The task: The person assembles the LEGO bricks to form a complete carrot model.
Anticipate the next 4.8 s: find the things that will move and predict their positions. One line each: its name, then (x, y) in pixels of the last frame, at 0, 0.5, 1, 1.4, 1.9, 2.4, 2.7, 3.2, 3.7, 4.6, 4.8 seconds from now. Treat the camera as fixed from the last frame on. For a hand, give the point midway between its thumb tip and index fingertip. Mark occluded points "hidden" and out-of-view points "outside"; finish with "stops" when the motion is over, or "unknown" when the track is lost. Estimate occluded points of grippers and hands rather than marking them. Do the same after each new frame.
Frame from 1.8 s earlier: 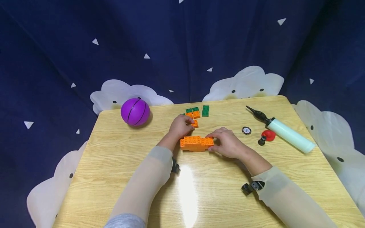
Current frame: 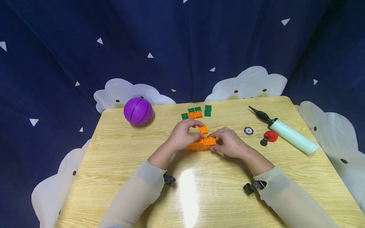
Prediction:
small orange LEGO brick: (203, 129) (208, 135) stops
left hand: (205, 130) (209, 136) (209, 139) (209, 139) (209, 139) (209, 140) (209, 140) (198, 140) (188, 144) stops
right hand: (211, 143) (211, 143) (212, 142) (212, 142) (212, 142) (211, 142) (211, 142) (212, 141) (212, 141) (211, 126) (209, 124)

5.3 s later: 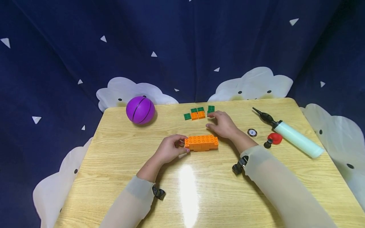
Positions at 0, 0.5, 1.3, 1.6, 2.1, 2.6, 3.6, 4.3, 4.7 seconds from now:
small orange LEGO brick: (201, 115) (201, 115) (204, 124) (207, 126) (212, 129) (211, 127) (207, 135) stops
right hand: (209, 119) (205, 118) (208, 125) (211, 127) (215, 129) (213, 127) (208, 135) (207, 138) (207, 138)

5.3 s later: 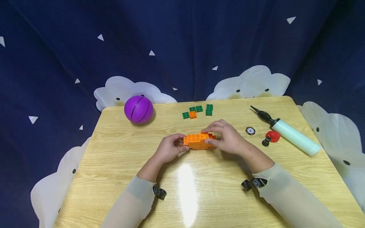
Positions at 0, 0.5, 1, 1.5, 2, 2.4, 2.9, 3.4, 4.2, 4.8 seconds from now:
small orange LEGO brick: (193, 115) (193, 115) (193, 115) (193, 115) (193, 114) (193, 116) (196, 123) (199, 124) (202, 119) (200, 121)
right hand: (205, 137) (203, 127) (202, 121) (199, 118) (195, 118) (195, 119) (199, 123) (200, 122) (204, 119) (201, 121)

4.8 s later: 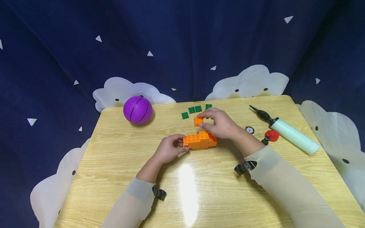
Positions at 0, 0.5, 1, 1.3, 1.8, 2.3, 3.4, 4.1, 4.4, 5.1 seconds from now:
small orange LEGO brick: (198, 121) (196, 127) (195, 134) stops
right hand: (200, 121) (197, 127) (196, 133) (196, 135) (196, 137) (196, 137) (205, 125) (208, 117) (210, 115) (212, 120)

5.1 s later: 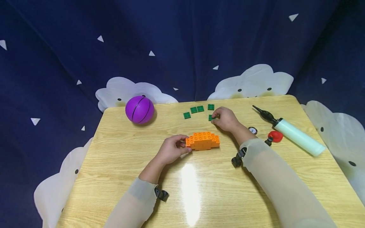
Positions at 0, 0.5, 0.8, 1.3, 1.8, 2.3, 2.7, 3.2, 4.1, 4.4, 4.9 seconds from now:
green square LEGO plate: (212, 118) (214, 121) (216, 122) (215, 122) (213, 128) (211, 134) stops
right hand: (214, 120) (215, 121) (215, 121) (215, 122) (213, 128) (211, 134) (210, 136) (212, 136) (212, 124) (213, 122) (213, 119)

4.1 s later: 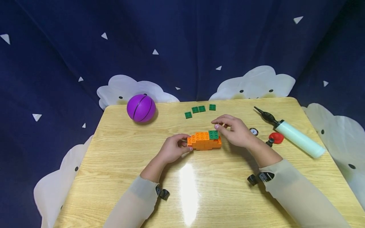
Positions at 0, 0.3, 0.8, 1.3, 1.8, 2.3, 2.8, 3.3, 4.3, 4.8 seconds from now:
green square LEGO plate: (213, 107) (213, 107) (213, 107) (213, 107) (212, 107) (212, 114) (215, 118) (214, 118) (206, 124) (205, 131)
right hand: (214, 124) (215, 122) (215, 119) (214, 113) (214, 110) (215, 116) (217, 119) (215, 118) (207, 124) (205, 131)

